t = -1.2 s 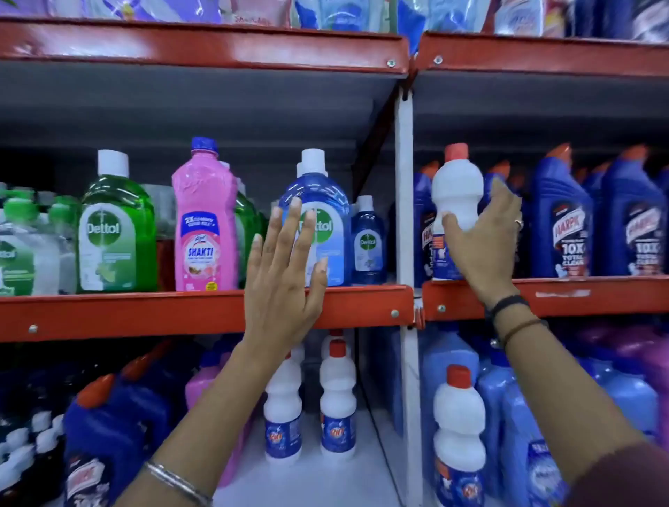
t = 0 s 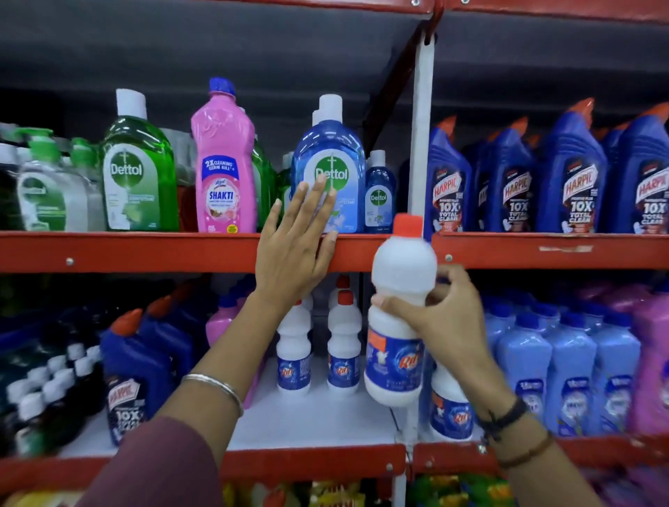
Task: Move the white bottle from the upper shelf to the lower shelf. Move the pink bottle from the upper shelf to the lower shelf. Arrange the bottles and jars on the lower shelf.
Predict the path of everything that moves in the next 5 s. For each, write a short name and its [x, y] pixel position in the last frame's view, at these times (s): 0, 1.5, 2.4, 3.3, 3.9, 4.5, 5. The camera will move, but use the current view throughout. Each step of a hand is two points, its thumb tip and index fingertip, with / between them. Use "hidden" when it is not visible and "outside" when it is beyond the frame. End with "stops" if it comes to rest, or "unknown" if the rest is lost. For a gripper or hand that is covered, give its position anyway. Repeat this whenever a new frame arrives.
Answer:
white bottle with red cap: [400, 312] [342, 368] stops
white bottle with red cap: [452, 392] [455, 373] [350, 364] [280, 368] stops
pink bottle with blue cap: [224, 159] [224, 159] [224, 159] [224, 159] [222, 159] [243, 112] [214, 308]
left hand: [329, 230]/[327, 189] [328, 232]/[327, 190] [218, 242]/[206, 200] [211, 241]/[202, 202] [174, 240]/[155, 196] [173, 241]/[158, 197] [163, 246]/[154, 208]
right hand: [375, 302]/[417, 274] [435, 370]/[485, 348] [331, 361]/[377, 330] [261, 368]/[302, 347] [200, 186]/[241, 170] [203, 133]/[244, 128] [184, 339]/[228, 304]

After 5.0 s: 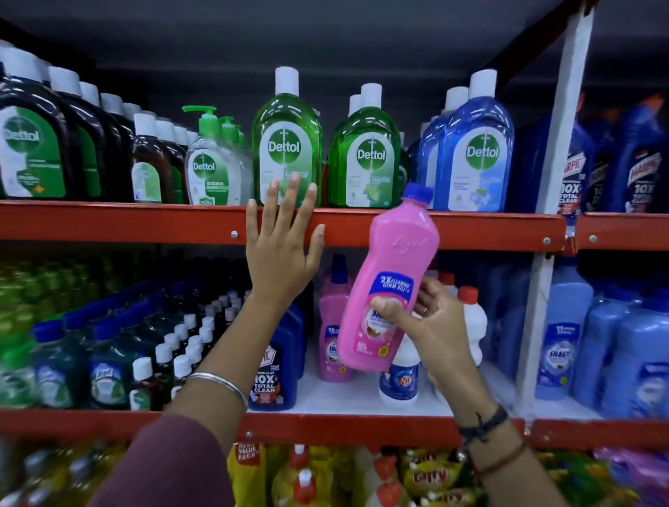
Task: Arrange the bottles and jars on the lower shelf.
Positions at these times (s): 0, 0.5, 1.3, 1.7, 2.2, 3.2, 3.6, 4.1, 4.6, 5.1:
white bottle with red cap: [403, 358] [403, 358] [403, 358] [403, 358] [403, 358] [406, 341] stops
pink bottle with blue cap: [390, 279] [341, 344] stops
left hand: [318, 221]/[308, 185] [317, 222]/[308, 186] [322, 239]/[314, 203] [447, 359]/[444, 328] [455, 341]/[454, 335] [384, 353]/[390, 336] [380, 351]/[390, 334] [309, 360]/[312, 340] [315, 354]/[319, 334] [225, 363]/[229, 338]
right hand: [378, 306]/[393, 277] [329, 365]/[348, 337] [345, 371]/[361, 340] [514, 355]/[493, 342] [505, 352]/[477, 349] [447, 358]/[420, 348] [452, 357]/[423, 348] [377, 366]/[365, 349] [379, 356]/[361, 345] [297, 373]/[301, 354]

